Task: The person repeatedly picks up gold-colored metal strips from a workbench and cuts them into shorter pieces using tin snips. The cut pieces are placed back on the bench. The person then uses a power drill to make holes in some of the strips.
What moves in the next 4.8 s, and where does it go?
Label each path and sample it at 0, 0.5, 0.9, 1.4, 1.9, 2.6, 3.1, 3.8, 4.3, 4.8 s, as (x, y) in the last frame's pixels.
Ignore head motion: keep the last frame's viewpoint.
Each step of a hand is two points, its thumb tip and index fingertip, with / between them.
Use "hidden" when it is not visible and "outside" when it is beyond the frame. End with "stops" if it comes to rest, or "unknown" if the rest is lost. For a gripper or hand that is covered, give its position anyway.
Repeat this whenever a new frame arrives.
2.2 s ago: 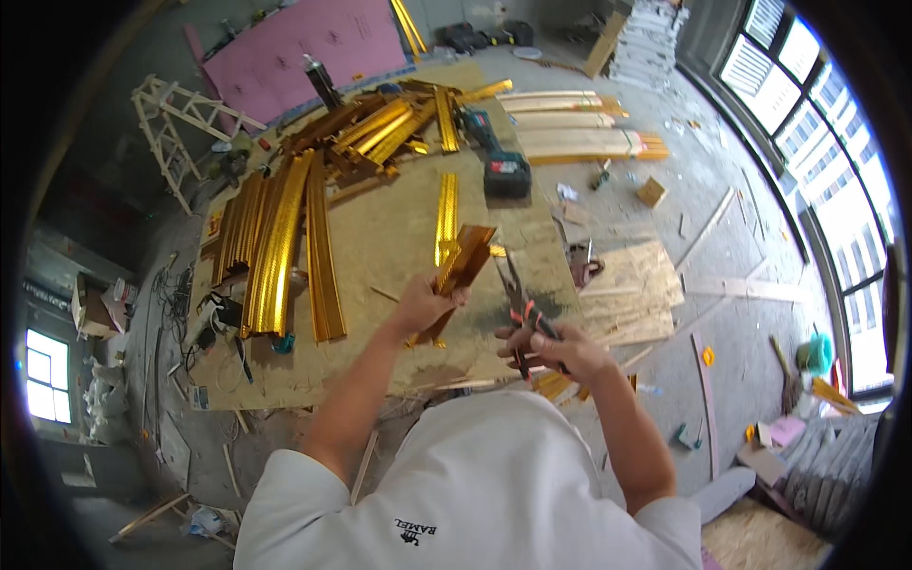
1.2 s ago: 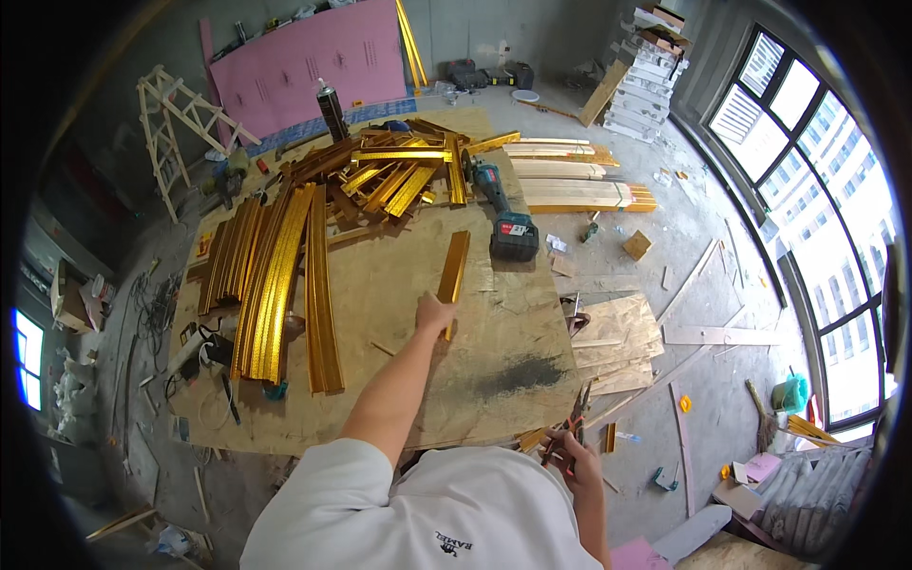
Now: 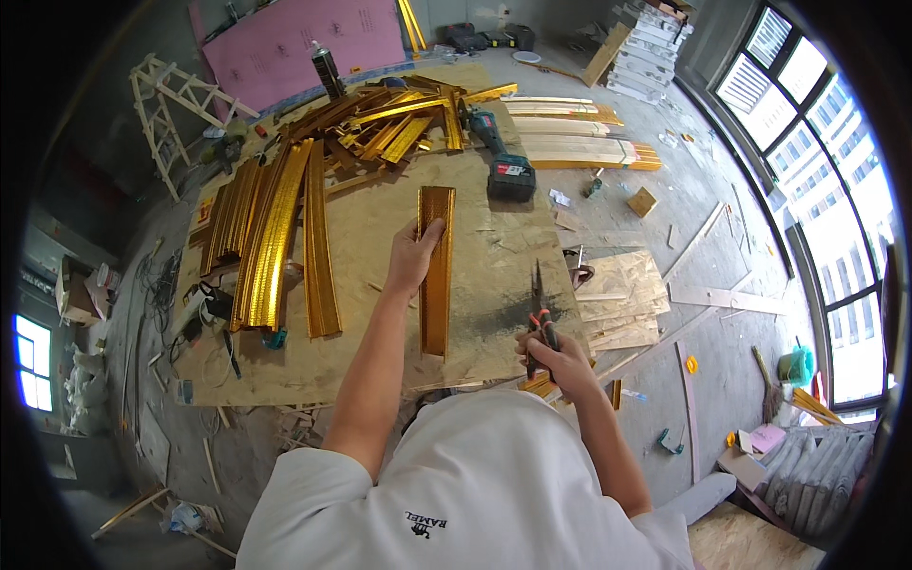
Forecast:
short gold metal strip: (435, 271) (450, 291) (458, 299) (456, 306) (422, 320) (481, 290) (493, 273) (444, 263) (469, 307) (468, 308)
pliers-style snips with black and orange handles: (540, 316) (521, 306) (531, 308) (531, 316) (514, 298) (525, 318) (553, 310) (532, 321) (544, 312) (542, 320)
left hand: (440, 223)/(445, 228) (484, 255)/(474, 233) (500, 278)/(491, 269) (504, 288)/(489, 279) (487, 273)/(464, 285) (501, 305)/(488, 284) (502, 295)/(495, 239) (478, 207)/(468, 220) (516, 274)/(501, 280) (513, 282)/(491, 291)
right hand: (531, 341)/(522, 341) (519, 337)/(523, 324) (531, 343)/(534, 331) (530, 352)/(538, 347) (526, 321)/(524, 310) (526, 347)/(533, 340) (551, 349)/(551, 354) (536, 356)/(534, 339) (542, 345)/(545, 335) (542, 357)/(542, 348)

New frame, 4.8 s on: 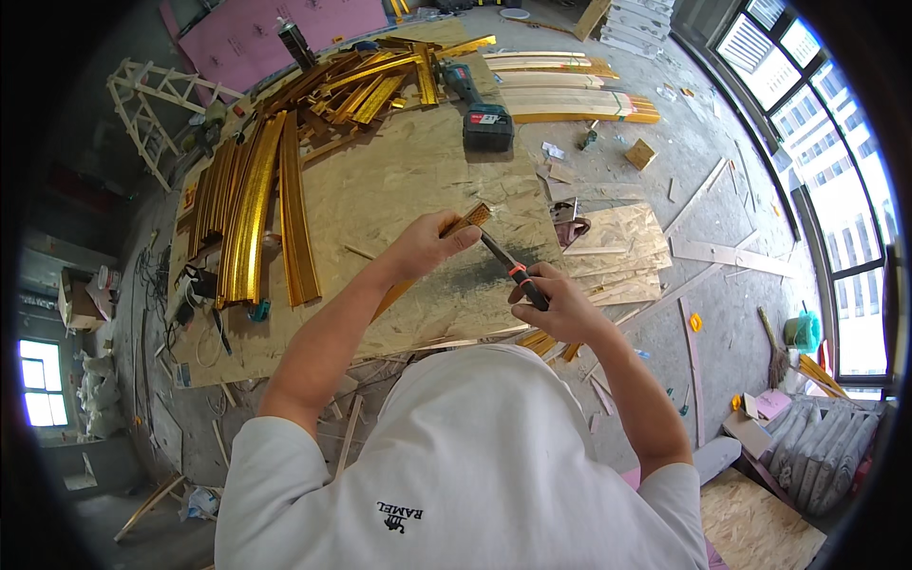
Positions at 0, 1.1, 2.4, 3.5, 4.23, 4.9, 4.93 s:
short gold metal strip: (429, 261) (414, 284) (411, 252) (333, 78) stops
pliers-style snips with black and orange handles: (516, 271) (508, 268) (505, 276) (507, 288) (413, 289) (346, 222) (342, 215)
left hand: (479, 231)/(460, 243) (473, 256)/(467, 247) (400, 221)/(415, 233) (336, 225)/(328, 215) (416, 277)/(422, 290) (361, 221)/(348, 224) (359, 217)/(346, 220)
right hand: (516, 312)/(518, 301) (510, 297)/(516, 288) (503, 295)/(495, 299) (506, 303)/(500, 311) (471, 333)/(478, 325) (505, 334)/(508, 337) (505, 334)/(508, 338)

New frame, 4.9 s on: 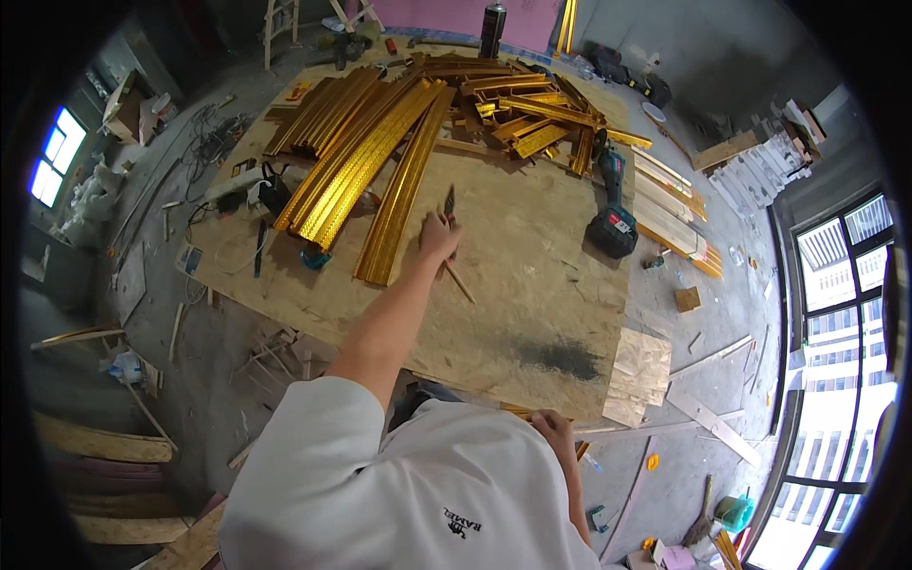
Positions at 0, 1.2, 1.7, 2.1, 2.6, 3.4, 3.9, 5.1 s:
teal cordless angle grinder: (613, 194) (613, 194) (613, 194) (622, 195) (654, 266) (640, 498) (631, 524) (649, 444)
long gold metal strip: (402, 182) (402, 182) (402, 182) (402, 182) (410, 168) (459, 205) (525, 342) (532, 367)
left hand: (462, 234)/(446, 228) (319, 182)/(294, 185) (422, 311)/(420, 304) (406, 274)/(402, 261) (399, 234)/(378, 205) (392, 302)/(384, 284) (476, 355)/(482, 324) (572, 384)/(575, 357)
right hand: (536, 414)/(533, 416) (401, 259)/(412, 251) (561, 217)/(576, 206) (613, 212)/(622, 210) (637, 283)/(645, 282) (629, 493)/(626, 495) (628, 515)/(624, 518) (641, 446)/(634, 457)

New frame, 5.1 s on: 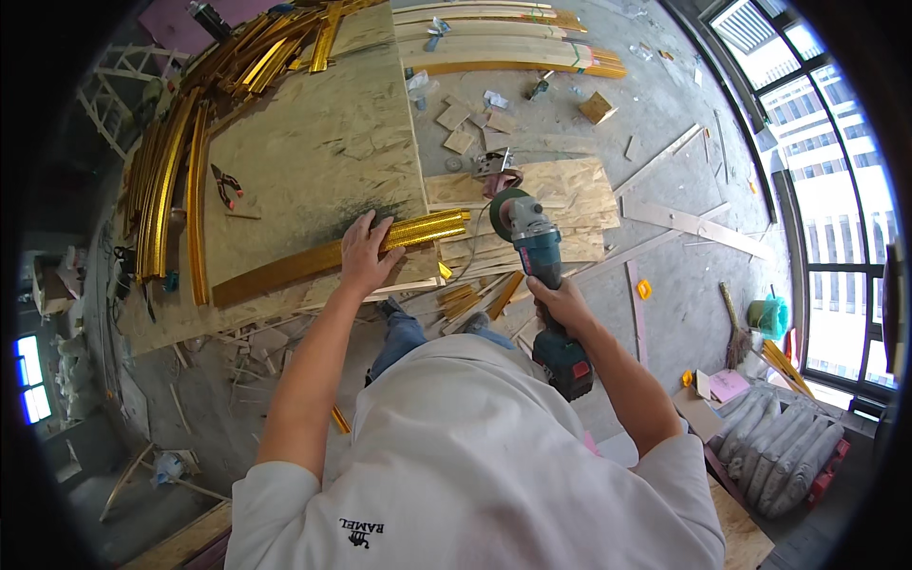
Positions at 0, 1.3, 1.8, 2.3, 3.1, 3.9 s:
teal cordless angle grinder: (543, 274) (543, 253) (527, 260) (521, 259) stops
right hand: (529, 280)/(534, 298) (528, 270)/(539, 282) (514, 273)/(532, 289) (510, 275)/(529, 291) (511, 280)/(529, 289) (511, 286)/(529, 291)

